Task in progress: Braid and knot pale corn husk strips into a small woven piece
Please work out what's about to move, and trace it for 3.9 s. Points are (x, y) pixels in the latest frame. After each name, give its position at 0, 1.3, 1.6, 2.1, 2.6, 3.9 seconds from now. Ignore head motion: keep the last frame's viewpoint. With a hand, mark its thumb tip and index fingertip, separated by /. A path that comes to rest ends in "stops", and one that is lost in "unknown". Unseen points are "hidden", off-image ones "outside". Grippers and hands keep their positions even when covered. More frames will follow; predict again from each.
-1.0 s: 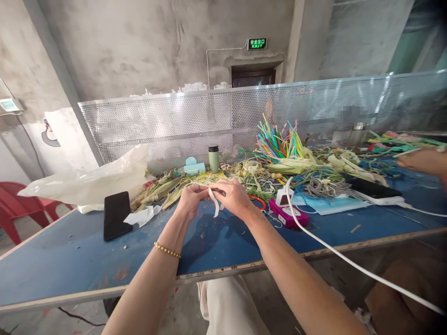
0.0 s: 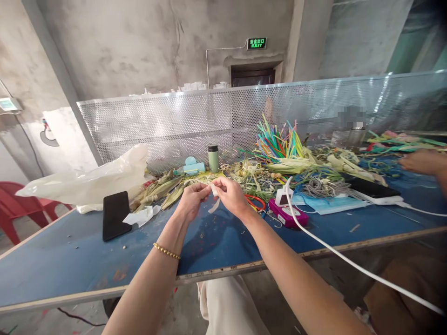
pale woven corn husk strips: (213, 190) (217, 187) (215, 189) (213, 185) (210, 192) (203, 192)
left hand: (215, 189)/(211, 192) (215, 188)/(212, 192) (215, 191)/(212, 195) (211, 191)/(210, 193) (207, 196)/(205, 197) (201, 194)/(198, 197)
right hand: (214, 188)/(212, 189) (214, 190)/(219, 196) (215, 193)/(218, 198) (214, 191)/(214, 196) (213, 199)/(214, 206) (209, 187)/(203, 189)

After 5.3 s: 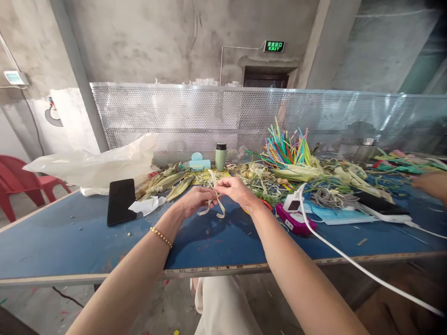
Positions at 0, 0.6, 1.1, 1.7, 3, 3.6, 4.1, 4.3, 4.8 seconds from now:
pale woven corn husk strips: (215, 192) (215, 193) (211, 193) (208, 193) (212, 197) (211, 197) (202, 198) (200, 199) (208, 186)
left hand: (218, 198)/(219, 201) (220, 199)/(218, 205) (212, 193)/(212, 198) (209, 191)/(209, 192) (217, 194)/(215, 197) (218, 195)/(214, 201) (206, 188)/(203, 188) stops
right hand: (212, 189)/(217, 193) (214, 188)/(215, 186) (213, 185)/(214, 189) (211, 189)/(209, 193) (212, 188)/(213, 191) (212, 189)/(212, 193) (208, 193)/(203, 196) (203, 193)/(204, 196) (205, 184)/(206, 188)

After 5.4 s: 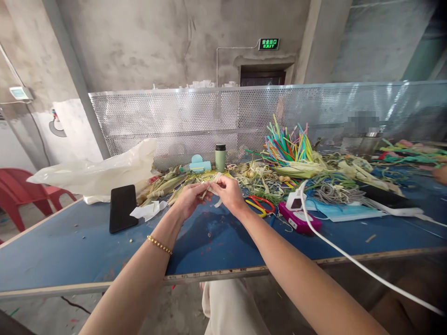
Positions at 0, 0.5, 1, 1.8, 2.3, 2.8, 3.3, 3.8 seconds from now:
left hand: (211, 185)/(211, 190) (213, 187)/(210, 193) (214, 188)/(210, 196) (209, 187)/(204, 196) (209, 189)/(204, 197) (211, 188)/(208, 196) (208, 188)/(202, 197) (210, 188)/(206, 195)

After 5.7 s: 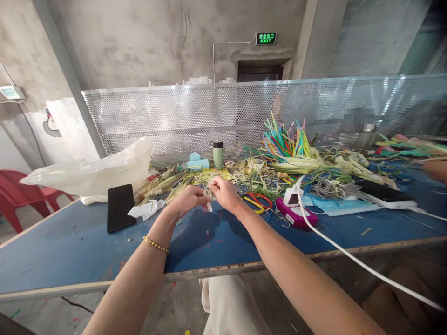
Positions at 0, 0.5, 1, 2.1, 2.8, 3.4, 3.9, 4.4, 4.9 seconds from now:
left hand: (211, 200)/(208, 207) (214, 199)/(207, 206) (209, 195)/(204, 201) (204, 193)/(202, 200) (208, 192)/(205, 200) (205, 195)/(206, 201) (207, 199)/(207, 203) (215, 203)/(209, 209) (222, 202)/(212, 209)

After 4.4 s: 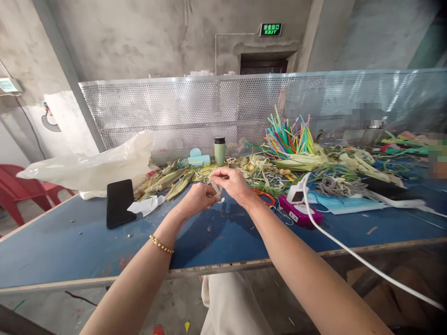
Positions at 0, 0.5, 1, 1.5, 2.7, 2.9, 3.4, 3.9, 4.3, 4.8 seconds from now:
left hand: (217, 200)/(211, 206) (225, 199)/(214, 206) (227, 197)/(220, 203) (220, 184)/(211, 193) (213, 184)/(208, 194) (215, 183)/(209, 194) (214, 184)/(215, 189) (220, 182)/(215, 191) (220, 190)/(214, 197) (223, 190)/(220, 198)
right hand: (210, 178)/(209, 179) (208, 180)/(208, 182) (209, 180)/(208, 183) (218, 167)/(220, 177) (211, 177)/(217, 185) (208, 180)/(218, 186) (212, 185)/(218, 187) (212, 185)/(218, 184) (211, 185)/(214, 186) (211, 184)/(217, 187)

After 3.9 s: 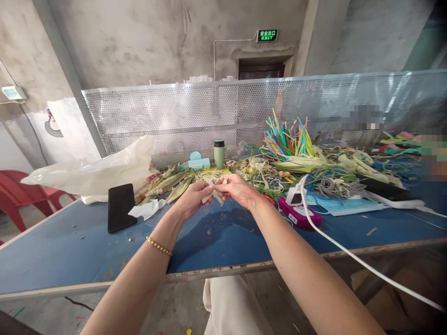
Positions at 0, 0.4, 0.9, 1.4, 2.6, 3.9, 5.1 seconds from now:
pale woven corn husk strips: (214, 191) (213, 191) (214, 192) (215, 195) (214, 194) (206, 188) (204, 189)
left hand: (218, 185)/(214, 194) (219, 193)/(213, 200) (222, 193)/(219, 201) (220, 199)/(217, 202) (220, 189)/(218, 197) (209, 179)/(203, 189) (203, 182)/(199, 185)
right hand: (212, 188)/(217, 187) (210, 188)/(213, 189) (210, 187)/(217, 190) (210, 189)/(214, 193) (213, 186)/(214, 190) (210, 196)/(212, 200) (209, 197)/(212, 201)

